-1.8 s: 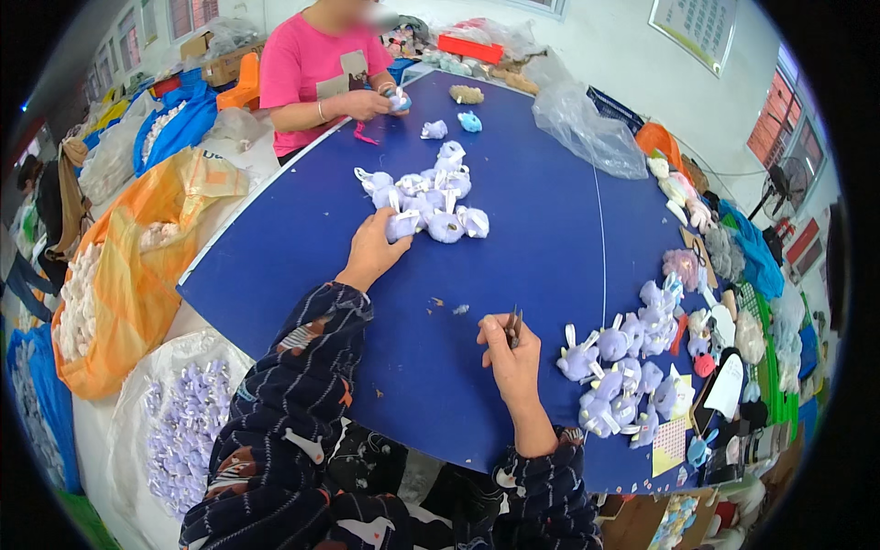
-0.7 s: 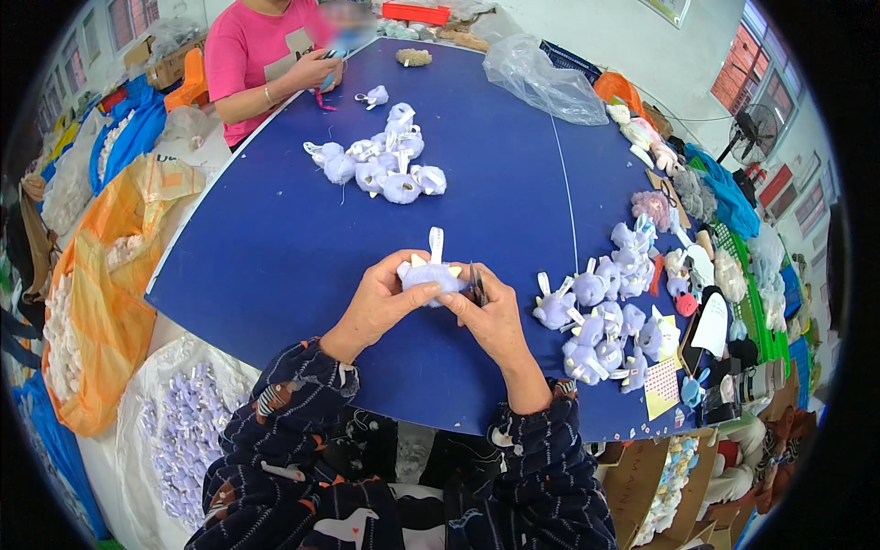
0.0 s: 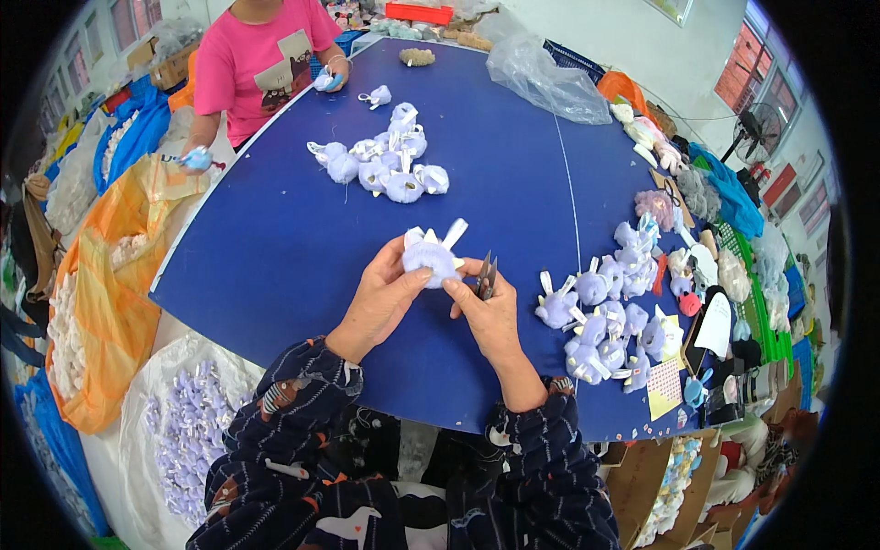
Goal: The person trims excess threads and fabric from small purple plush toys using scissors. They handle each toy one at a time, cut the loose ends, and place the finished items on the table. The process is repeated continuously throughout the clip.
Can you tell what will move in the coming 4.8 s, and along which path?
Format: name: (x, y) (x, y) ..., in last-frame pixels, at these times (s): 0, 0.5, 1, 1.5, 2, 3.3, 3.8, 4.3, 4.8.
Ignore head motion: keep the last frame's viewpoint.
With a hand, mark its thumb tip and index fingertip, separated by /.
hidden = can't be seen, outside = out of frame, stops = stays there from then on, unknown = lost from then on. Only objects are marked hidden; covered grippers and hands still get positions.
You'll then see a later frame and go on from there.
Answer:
small metal thread snips: (487, 278) (481, 280) (528, 265) (512, 260) (520, 256) (481, 281) stops
purple plush toy: (430, 260) (425, 262) (466, 246) (458, 242) (466, 237) hidden hidden hidden hidden
light blue plush toy: hidden hidden hidden hidden hidden (270, 216) (417, 291) (416, 276) (420, 277)
left hand: (424, 269)/(425, 236) (418, 267)/(417, 241) (451, 256)/(458, 232) (448, 259)/(449, 233) (453, 251)/(455, 236) (278, 227)/(268, 199) (417, 287)/(417, 270) (415, 281)/(416, 255) (399, 267)/(417, 257)
right hand: (446, 282)/(452, 270) (446, 281)/(451, 279) (491, 268)/(491, 261) (485, 261)/(483, 259) (496, 252)/(490, 251) (454, 277)/(451, 287) (442, 286)/(448, 262) (445, 282)/(447, 277) (450, 277)/(448, 277)

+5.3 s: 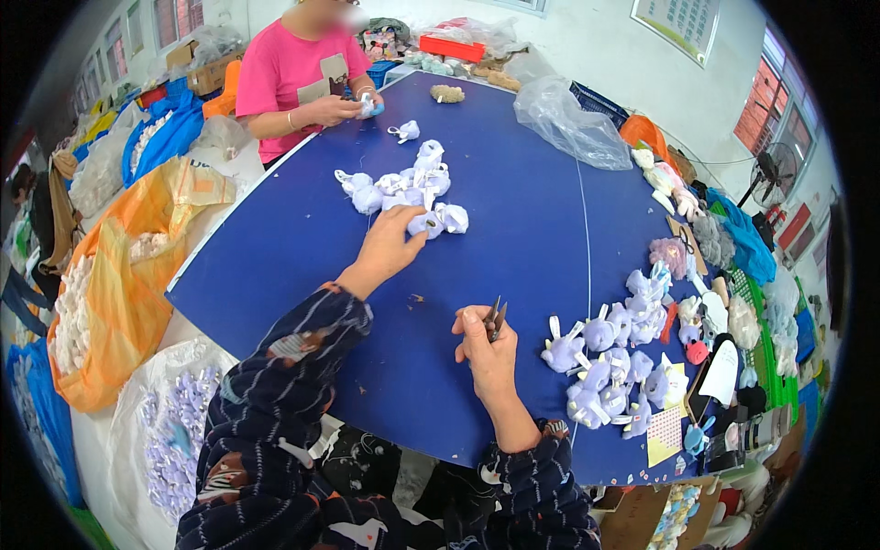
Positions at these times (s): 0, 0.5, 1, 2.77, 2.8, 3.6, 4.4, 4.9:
small metal thread snips: (494, 320) (498, 315) (498, 320) (474, 329) (475, 326) (482, 322) (490, 323) (499, 324)
purple plush toy: (425, 224) (449, 275) (427, 297) (435, 318) (435, 316) (434, 311) (443, 313) hidden
left hand: (422, 235)/(423, 207) (435, 288)/(441, 264) (436, 310)/(439, 280) (445, 321)/(446, 304) (445, 319)/(445, 303) (439, 313)/(444, 293) (417, 292)/(440, 290) (445, 215)/(439, 205)
right hand: (468, 311)/(459, 316) (472, 306)/(479, 292) (465, 312)/(478, 290) (445, 335)/(455, 318) (445, 335)/(454, 316) (448, 329)/(457, 317) (453, 322)/(463, 323) (471, 312)/(465, 317)

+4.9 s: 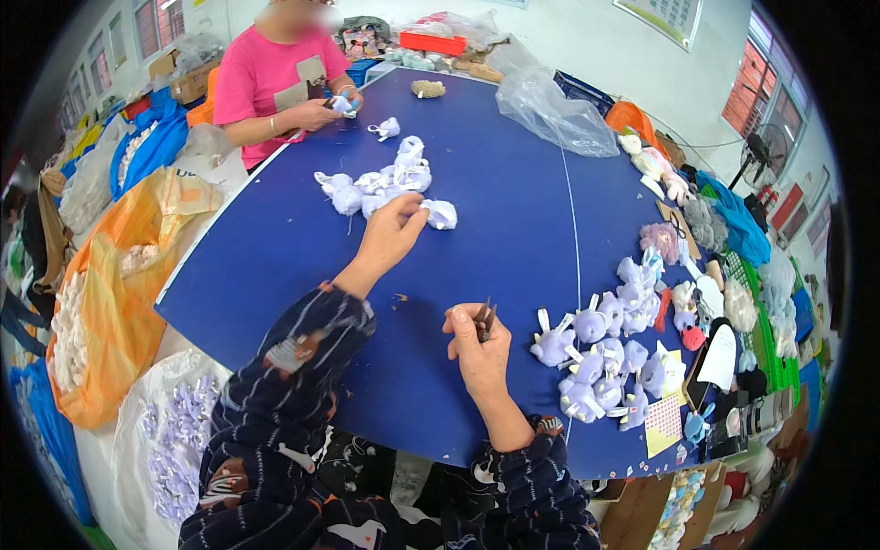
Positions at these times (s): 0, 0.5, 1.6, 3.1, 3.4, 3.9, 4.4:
small metal thread snips: (484, 320) (468, 307) (507, 311) (493, 312) (529, 308) (499, 310) (487, 310)
purple plush toy: (440, 214) (446, 287) (468, 289) (463, 299) (485, 296) hidden hidden
purple plush toy: (377, 205) (377, 205) (377, 205) (377, 205) (377, 205) (377, 205) (396, 231)
left hand: (427, 212)/(421, 202) (444, 283)/(447, 287) (457, 308)/(465, 281) (465, 305)/(470, 280) (459, 290)/(480, 285) (346, 221)/(365, 217) (389, 252)/(387, 247)
right hand: (455, 309)/(450, 315) (449, 313)/(466, 285) (476, 304)/(492, 289) (464, 309)/(472, 308) (503, 299)/(500, 307) (479, 300)/(464, 311) (461, 301)/(454, 312)

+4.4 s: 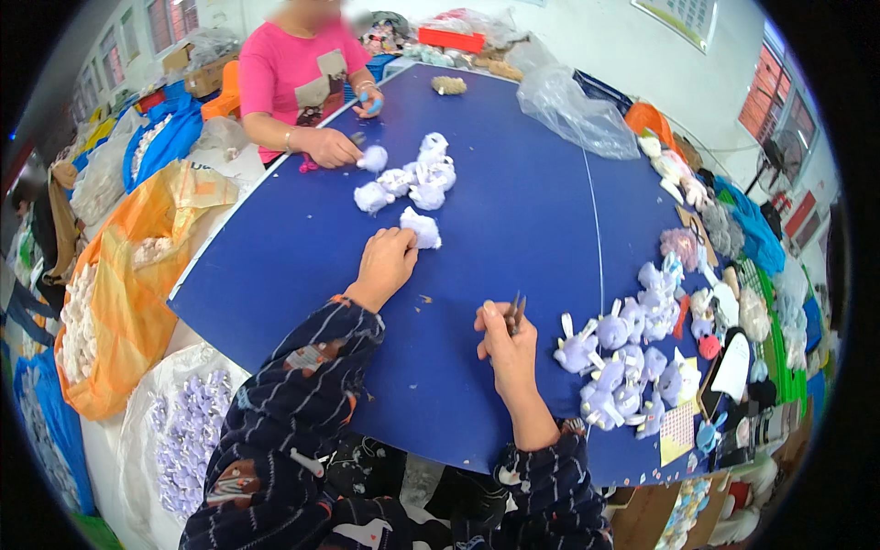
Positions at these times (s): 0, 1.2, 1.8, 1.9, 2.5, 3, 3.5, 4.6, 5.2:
small metal thread snips: (514, 315) (509, 325) (515, 323) (511, 324) (501, 331) (514, 323) (521, 317) (524, 315) (515, 312)
purple plush toy: (421, 230) (480, 307) (471, 301) (470, 305) (465, 307) (470, 297) (468, 302) (154, 392) hidden
purple plush toy: (371, 197) (371, 197) (371, 197) (371, 197) (371, 197) (371, 197) (371, 197) (371, 197) (429, 239)
left hand: (413, 251)/(411, 246) (476, 319)/(486, 289) (471, 296)/(477, 282) (472, 300)/(478, 287) (470, 304)/(477, 292) (461, 285)/(473, 275) (467, 305)/(475, 284) (317, 183)/(369, 177) (426, 239)/(427, 228)
right hand: (489, 305)/(480, 315) (479, 318)/(494, 295) (479, 320)/(494, 303) (476, 321)/(492, 302) (474, 317)/(488, 309) (479, 314)/(497, 298) (490, 310)/(492, 313) (499, 307)/(489, 315) (484, 306)/(484, 306)

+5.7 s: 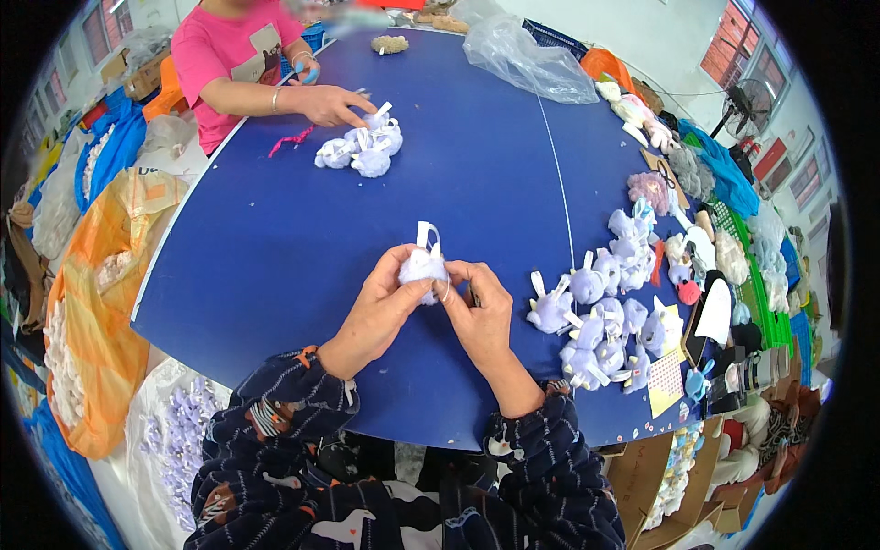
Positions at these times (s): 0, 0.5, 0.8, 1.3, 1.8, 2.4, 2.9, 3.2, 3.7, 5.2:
small metal thread snips: (474, 294) (480, 289) (473, 286) (485, 284) (517, 275) (504, 273) (492, 279) (495, 280) (497, 275) (493, 282)
purple plush toy: (424, 274) (430, 262) (431, 272) (433, 281) (424, 267) (454, 258) (448, 254) (458, 257) (455, 255) (458, 262)
left hand: (422, 278)/(428, 253) (408, 259)/(421, 242) (403, 265)/(418, 253) (402, 268)/(419, 255) (413, 265)/(423, 239) (452, 274)/(454, 241) (457, 275)/(453, 246) (468, 275)/(465, 246) (462, 276)/(458, 263) (469, 274)/(464, 249)
right hand: (437, 283)/(449, 265) (443, 284)/(459, 256) (439, 290)/(451, 260) (449, 291)/(452, 275) (486, 262)/(483, 277) (472, 273)/(476, 259) (457, 272)/(466, 276) (460, 276)/(466, 280) (465, 270)/(467, 274) (459, 279)/(466, 284)

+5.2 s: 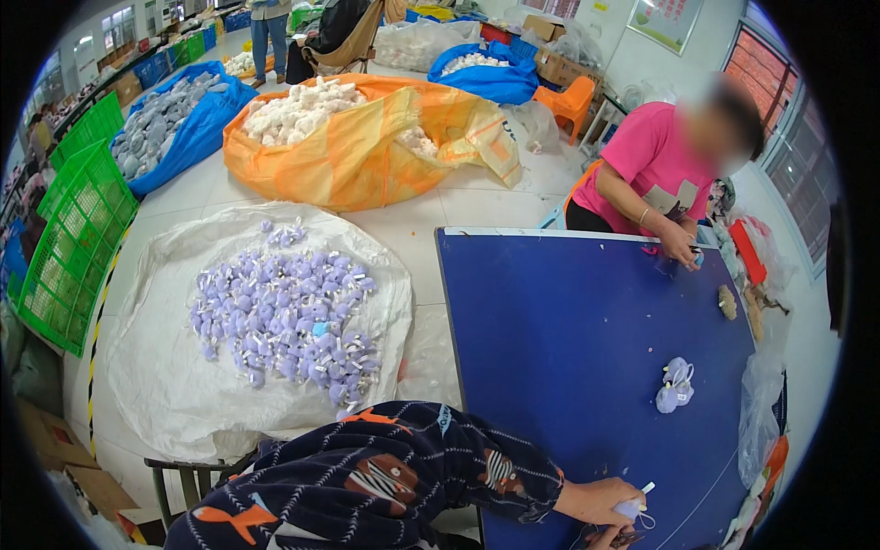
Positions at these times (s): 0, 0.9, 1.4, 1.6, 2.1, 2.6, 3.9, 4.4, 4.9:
purple plush toy: (628, 507) (631, 501) (631, 504) (632, 505) (630, 516) (638, 484) hidden hidden hidden
purple plush toy: (668, 399) (668, 399) (668, 399) (668, 399) (668, 399) (668, 399) (633, 492) stops
left hand: (625, 521)/(639, 506) (630, 517)/(641, 497) (624, 523)/(644, 500) (625, 517)/(645, 500) (628, 515)/(647, 504) (652, 455)/(658, 466) (637, 483)/(642, 481) (626, 484)/(632, 472) (626, 486)/(637, 475)
right hand: (623, 518)/(613, 521) (630, 524)/(615, 524) (626, 527)/(615, 518) (628, 526)/(616, 515) (636, 529)/(621, 526) (636, 527)/(617, 532) (632, 509)/(637, 502) (616, 507)/(624, 506) (626, 509)/(619, 509)

